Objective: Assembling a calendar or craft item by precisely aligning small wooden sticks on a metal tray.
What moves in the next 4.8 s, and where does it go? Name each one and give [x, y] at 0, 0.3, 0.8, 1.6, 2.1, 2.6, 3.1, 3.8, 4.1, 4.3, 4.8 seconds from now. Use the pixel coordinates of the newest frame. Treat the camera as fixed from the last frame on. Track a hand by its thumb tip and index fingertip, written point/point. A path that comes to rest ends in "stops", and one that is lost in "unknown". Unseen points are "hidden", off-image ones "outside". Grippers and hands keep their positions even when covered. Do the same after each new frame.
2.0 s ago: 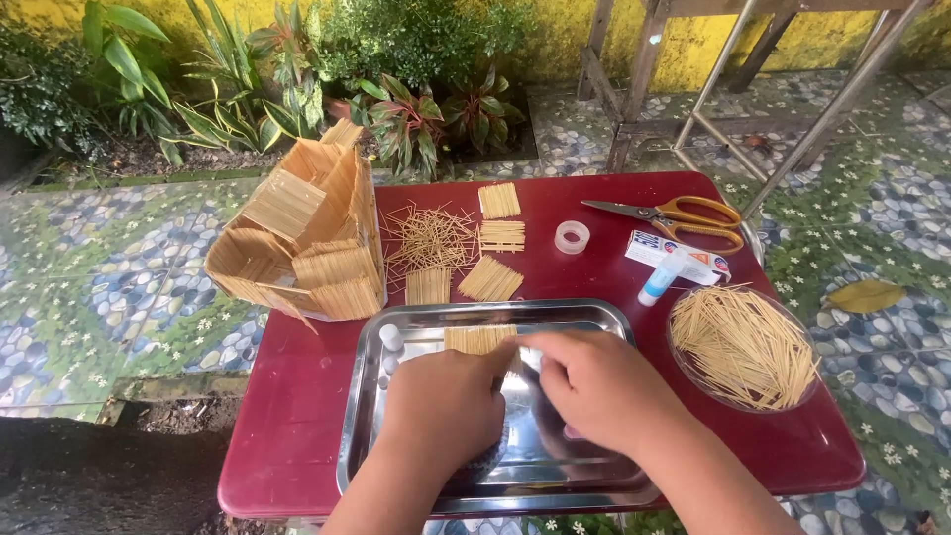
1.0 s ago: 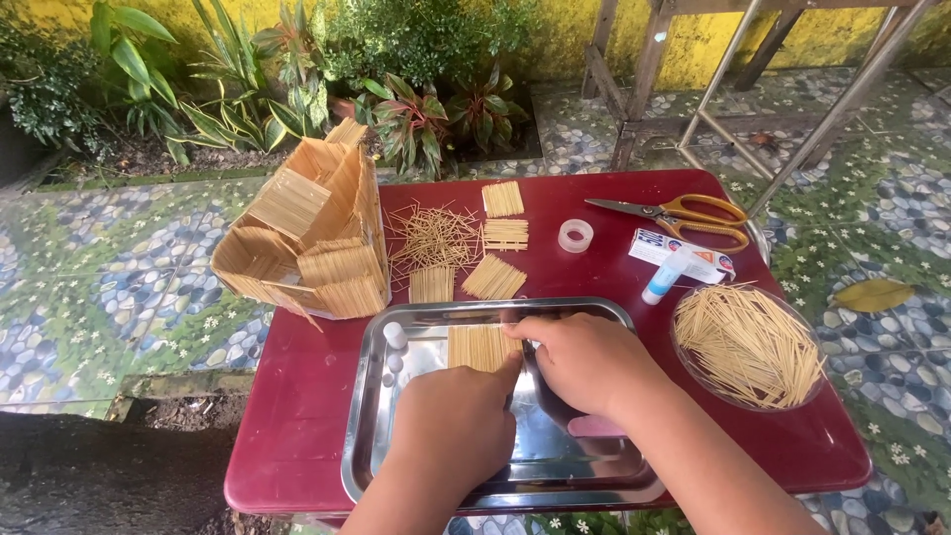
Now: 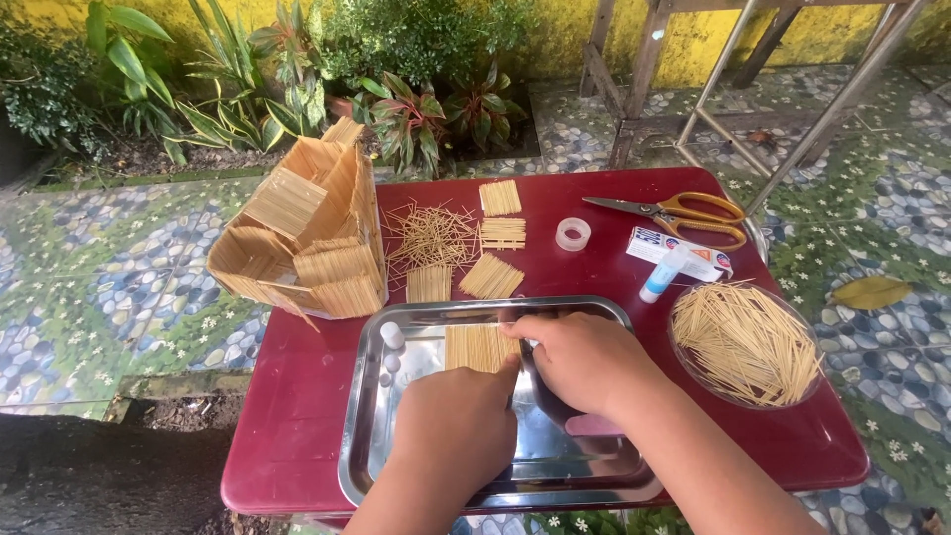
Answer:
left hand: [495, 406]/[511, 360] [495, 413]/[507, 378] [498, 413]/[510, 352] [492, 402]/[508, 336] [508, 404]/[514, 351] [505, 405]/[517, 362] [499, 391]/[509, 371] [514, 416]/[516, 359] [516, 422]/[512, 393] [515, 413]/[497, 429] [513, 408]/[511, 391]

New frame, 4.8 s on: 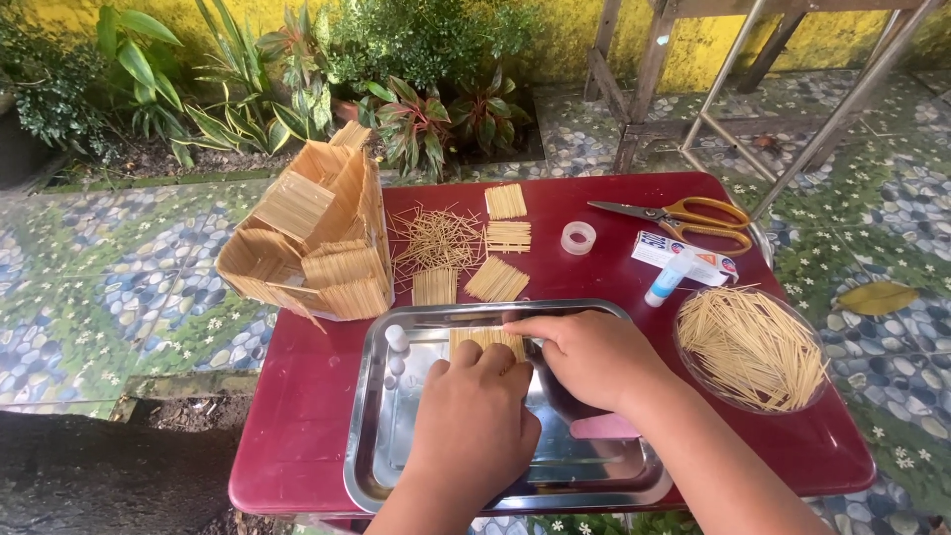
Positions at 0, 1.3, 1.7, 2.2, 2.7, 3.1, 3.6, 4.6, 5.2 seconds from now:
left hand: [516, 411]/[515, 394] [460, 326]/[427, 351] [357, 332]/[375, 327] [384, 352]/[412, 325] [394, 359]/[423, 334] [392, 357]/[420, 338] stops
right hand: [557, 338]/[508, 332] [585, 415]/[534, 405] [610, 325]/[611, 258] [603, 338]/[580, 294] [560, 388]/[527, 354] [557, 378]/[554, 294] [584, 335]/[616, 247] [568, 433]/[518, 383] [578, 382]/[550, 325]

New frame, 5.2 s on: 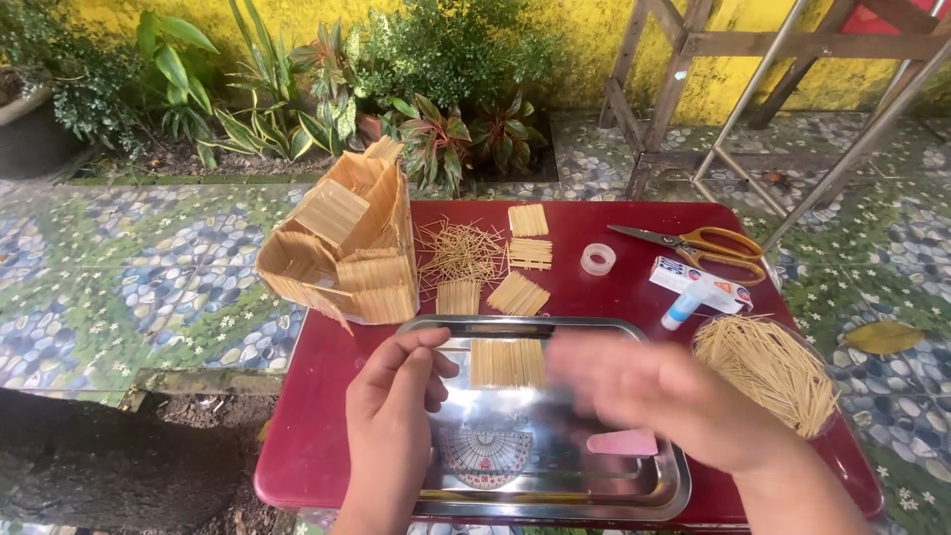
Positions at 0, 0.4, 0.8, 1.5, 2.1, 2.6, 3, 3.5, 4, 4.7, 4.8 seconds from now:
right hand: [599, 383]/[572, 332] [597, 399]/[558, 336] [588, 426]/[541, 362] [595, 354]/[594, 287] [592, 357]/[596, 279] [582, 390]/[555, 348] [593, 353]/[601, 277] [586, 367]/[566, 315] [587, 445]/[541, 416] [597, 344]/[582, 296] [590, 373]/[589, 295]

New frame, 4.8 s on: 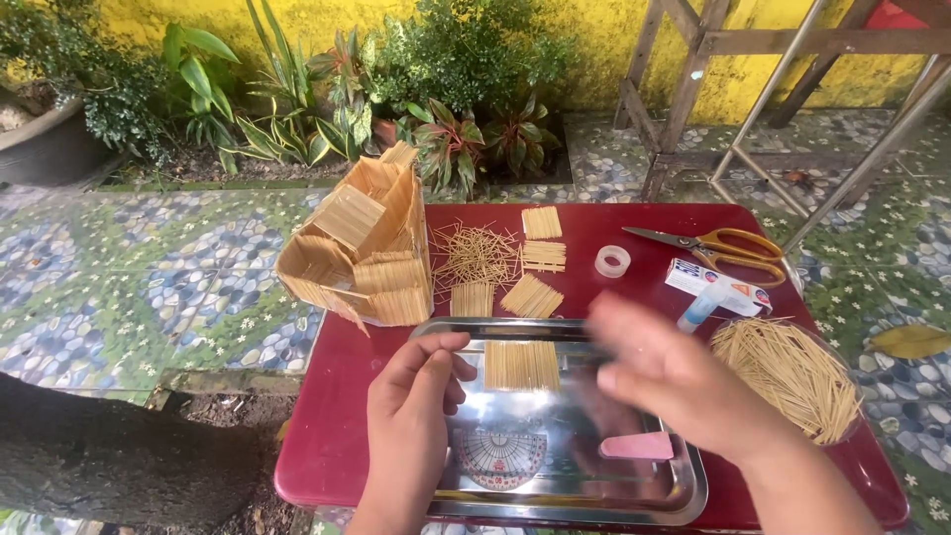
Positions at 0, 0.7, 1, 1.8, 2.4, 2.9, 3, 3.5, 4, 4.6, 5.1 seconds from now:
right hand: [603, 378]/[601, 300] [607, 440]/[568, 377] [609, 445]/[559, 409] [613, 408]/[570, 346] [612, 406]/[577, 345] [615, 349]/[614, 279] [608, 422]/[560, 375] [626, 344]/[633, 273] [602, 436]/[553, 401] [618, 478]/[556, 437] [606, 399]/[579, 328]

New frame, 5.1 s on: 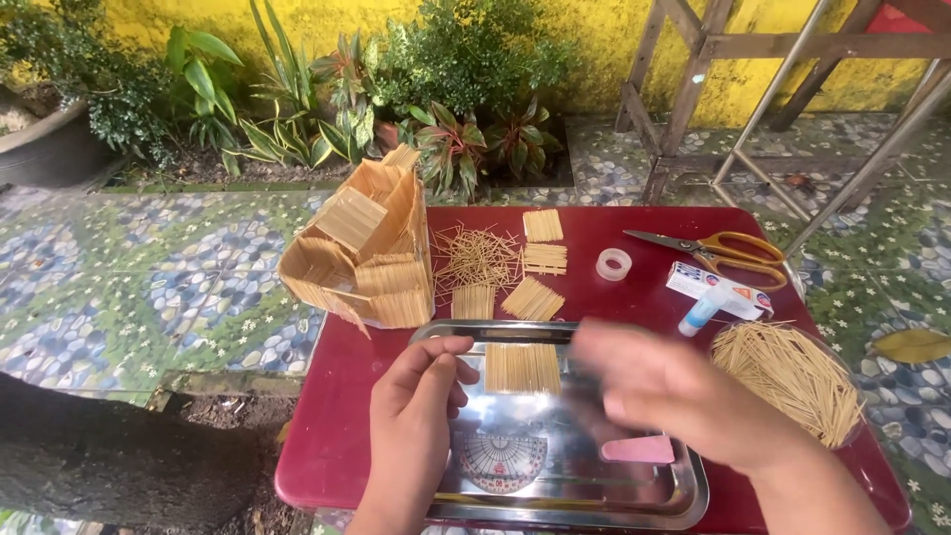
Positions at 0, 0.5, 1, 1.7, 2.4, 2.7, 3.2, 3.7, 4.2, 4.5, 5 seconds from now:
right hand: [608, 403]/[581, 331] [595, 388]/[573, 331] [617, 487]/[558, 451] [604, 432]/[560, 378] [623, 350]/[624, 282] [622, 350]/[617, 293] [632, 508]/[566, 473] [601, 395]/[592, 315] [603, 384]/[576, 337] [605, 383]/[581, 334] [615, 451]/[564, 419]

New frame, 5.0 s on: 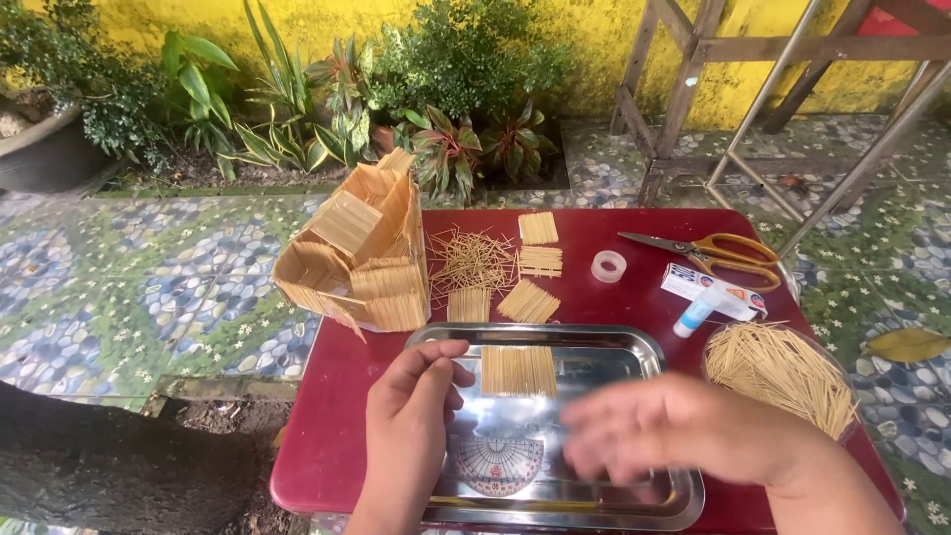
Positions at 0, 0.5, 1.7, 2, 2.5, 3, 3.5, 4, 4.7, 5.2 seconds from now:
pink plastic tool: [634, 451] [634, 451] [634, 451] [634, 451] [625, 480] [615, 463] stops
right hand: [610, 452]/[559, 421] [613, 381]/[600, 314] [626, 355]/[613, 296] [614, 357]/[594, 310] [611, 448]/[562, 430] [610, 393]/[590, 330] [620, 356]/[603, 308] [607, 440]/[550, 401] [603, 362]/[604, 293] [606, 393]/[567, 343]

